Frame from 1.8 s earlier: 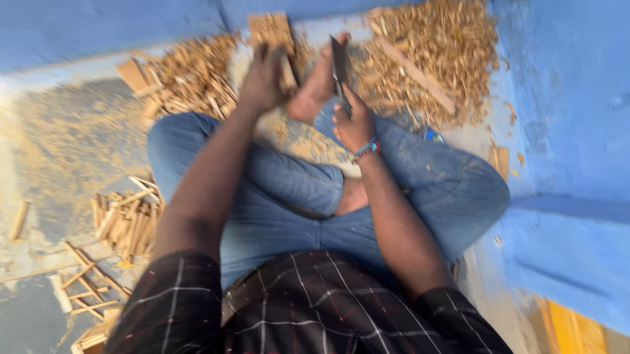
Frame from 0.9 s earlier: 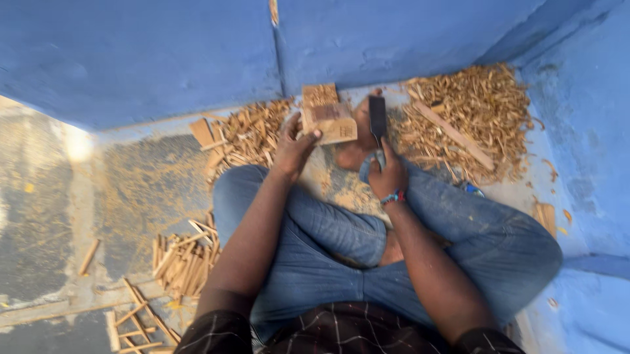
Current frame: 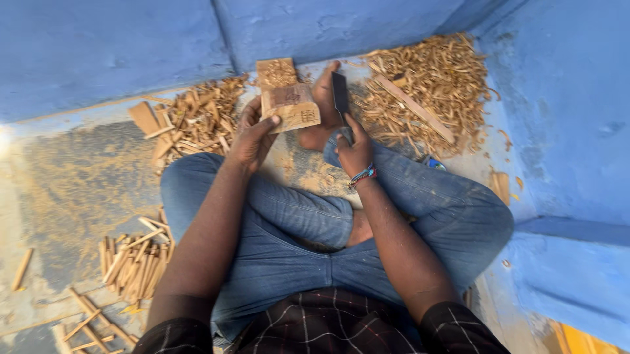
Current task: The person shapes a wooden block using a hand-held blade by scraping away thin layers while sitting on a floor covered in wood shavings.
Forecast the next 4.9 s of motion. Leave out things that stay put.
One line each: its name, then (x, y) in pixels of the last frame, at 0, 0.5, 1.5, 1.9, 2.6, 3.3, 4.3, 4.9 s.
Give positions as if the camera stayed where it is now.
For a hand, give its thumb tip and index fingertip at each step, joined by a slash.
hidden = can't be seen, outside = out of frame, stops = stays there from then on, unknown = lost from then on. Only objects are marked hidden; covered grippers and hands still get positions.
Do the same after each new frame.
rounded wooden block: (290, 108) (299, 120) (321, 141) (314, 146) (318, 131) (302, 113) (305, 148) (293, 128)
wide flat chisel blade: (342, 108) (340, 100) (342, 134) (343, 123) (346, 101) (371, 108) (328, 132) (384, 93)
left hand: (276, 117)/(268, 96) (281, 111)/(293, 102) (323, 175)/(313, 119) (322, 158)/(306, 121) (302, 134)/(292, 123) (304, 136)/(278, 127) (315, 154)/(282, 122) (300, 130)/(279, 108)
right hand: (338, 135)/(343, 115) (310, 152)/(329, 111) (333, 132)/(333, 120) (325, 137)/(318, 127) (344, 129)/(336, 129) (344, 131)/(345, 130) (313, 148)/(312, 135) (347, 132)/(371, 111)

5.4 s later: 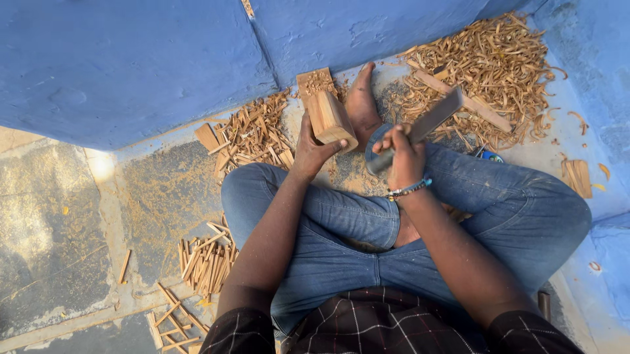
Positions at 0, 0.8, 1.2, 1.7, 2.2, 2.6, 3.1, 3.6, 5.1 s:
rounded wooden block: (331, 120) (325, 118) (318, 122) (338, 143) (325, 118) (326, 115) (334, 117) (338, 116) (329, 86)
wide flat chisel blade: (421, 126) (431, 122) (414, 105) (436, 119) (433, 112) (371, 116) (368, 139) (353, 166) (343, 142)
left hand: (344, 144)/(316, 108) (322, 129)/(302, 112) (333, 136)/(295, 118) (350, 162)/(324, 136) (332, 125)/(319, 141) (340, 146)/(327, 110) (328, 119)/(329, 121) (352, 147)/(339, 146) (340, 110)/(338, 119)
right hand: (391, 129)/(393, 137) (399, 132)/(400, 128) (405, 122)/(395, 129) (400, 139)/(402, 135) (398, 135)/(391, 134) (357, 165)/(361, 153) (360, 159)/(363, 167) (362, 183)/(361, 167) (351, 152)/(351, 154)

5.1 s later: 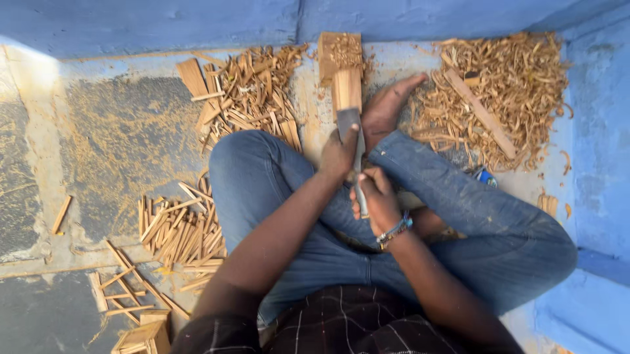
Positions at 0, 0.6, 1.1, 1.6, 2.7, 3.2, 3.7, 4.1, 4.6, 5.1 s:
rounded wooden block: (346, 93) (339, 111) (340, 101) (329, 101) (357, 103) (341, 100) (344, 105) (348, 126) (347, 117) (344, 105)
wide flat chisel blade: (355, 157) (355, 134) (356, 121) (348, 124) (354, 147) (354, 123) (358, 147) (394, 143) (407, 141) (377, 156)
left hand: (354, 122)/(342, 128) (358, 109)/(325, 121) (358, 98)/(325, 114) (348, 101)/(327, 121) (351, 116)/(341, 135) (354, 105)/(333, 100) (362, 107)/(328, 104) (333, 113)/(363, 100) (357, 121)/(327, 106) (334, 94)/(325, 98)
right hand: (362, 170)/(359, 171) (359, 151)/(356, 155) (361, 138)/(354, 149) (348, 142)/(344, 151) (355, 172)/(361, 165) (364, 158)/(367, 157) (367, 156)/(367, 156) (395, 157)/(398, 155) (404, 162)/(409, 157) (375, 178)/(371, 164)

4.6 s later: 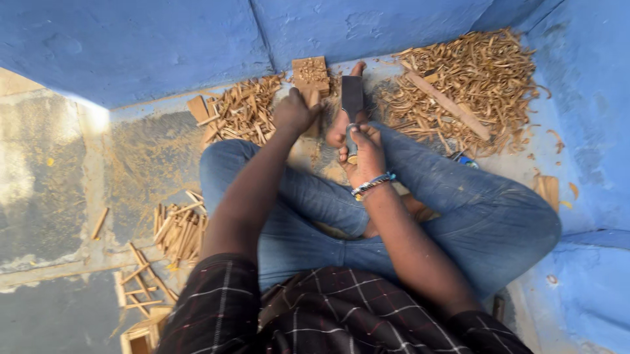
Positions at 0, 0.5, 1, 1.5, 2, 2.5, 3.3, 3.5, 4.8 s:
rounded wooden block: (312, 106) (313, 99) (305, 72) (297, 73) (300, 95) (309, 93) (294, 96) (298, 92) (304, 94)
wide flat chisel blade: (352, 112) (335, 133) (313, 119) (309, 121) (313, 138) (330, 138) (312, 135) (316, 132) (316, 129)
left hand: (320, 108)/(294, 99) (301, 89)/(296, 95) (317, 95)/(294, 90) (310, 93)/(284, 91) (314, 100)/(288, 109) (327, 106)/(299, 115) (311, 96)/(291, 108) (314, 96)/(293, 107) (316, 106)/(304, 114)
right hand: (352, 131)/(359, 127) (333, 152)/(332, 143) (316, 143)/(320, 127) (311, 140)/(313, 125) (317, 151)/(319, 135) (333, 160)/(336, 143) (314, 148)/(317, 132) (319, 148)/(323, 133) (318, 144)/(320, 132)

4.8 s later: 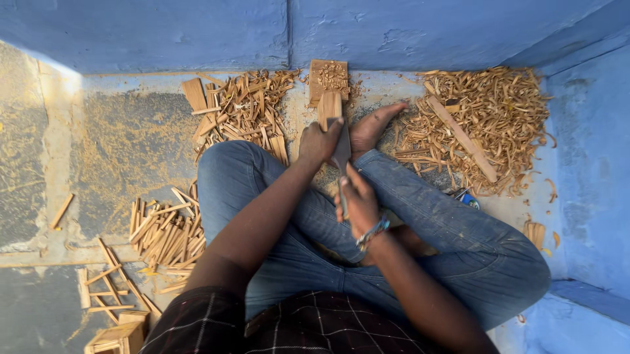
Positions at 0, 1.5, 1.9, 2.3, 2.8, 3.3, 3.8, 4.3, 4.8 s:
rounded wooden block: (330, 108) (326, 118) (330, 110) (326, 97) (326, 105) (324, 102) (324, 106) (322, 95) (329, 104)
wide flat chisel blade: (342, 160) (345, 154) (344, 161) (339, 146) (342, 140) (342, 134) (344, 149) (341, 132) (346, 150)
left hand: (341, 125)/(324, 127) (339, 131)/(338, 110) (345, 119)/(316, 125) (347, 108)/(315, 124) (343, 109)/(314, 119) (341, 110)/(317, 118) (347, 108)/(315, 112) (342, 109)/(323, 123) (348, 107)/(321, 112)
right hand: (342, 179)/(344, 161) (345, 169)/(347, 153) (344, 178)/(343, 160) (345, 169)/(343, 152) (349, 161)/(341, 152) (351, 158)/(344, 157) (351, 162)/(345, 147) (348, 163)/(344, 149) (347, 166)/(345, 149)

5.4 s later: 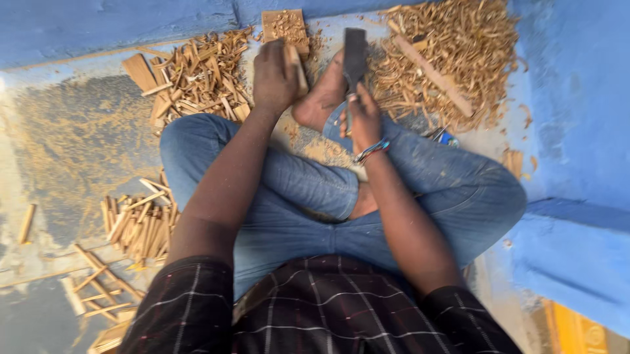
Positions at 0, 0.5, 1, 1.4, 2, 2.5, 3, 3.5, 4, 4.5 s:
rounded wooden block: (294, 71) (305, 86) (297, 109) (291, 117) (284, 83) (288, 81) (283, 82) (282, 77) (274, 70) (280, 68)
wide flat chisel blade: (353, 75) (359, 79) (364, 70) (353, 80) (356, 76) (351, 78) (346, 81) (342, 91) (331, 90) (316, 118)
left hand: (290, 62)/(276, 42) (303, 76)/(274, 54) (301, 86)/(290, 82) (291, 100)/(280, 90) (294, 106)/(270, 77) (302, 104)/(286, 67) (294, 104)/(276, 75) (288, 95)/(274, 78) (279, 94)/(272, 76) (286, 86)/(268, 56)
right hand: (350, 100)/(355, 84) (355, 97)/(361, 81) (367, 88)/(369, 75) (351, 95)/(357, 79) (351, 97)/(361, 80) (346, 96)/(356, 80) (341, 99)/(353, 83) (338, 105)/(347, 89) (328, 112)/(336, 94) (317, 141)/(319, 122)

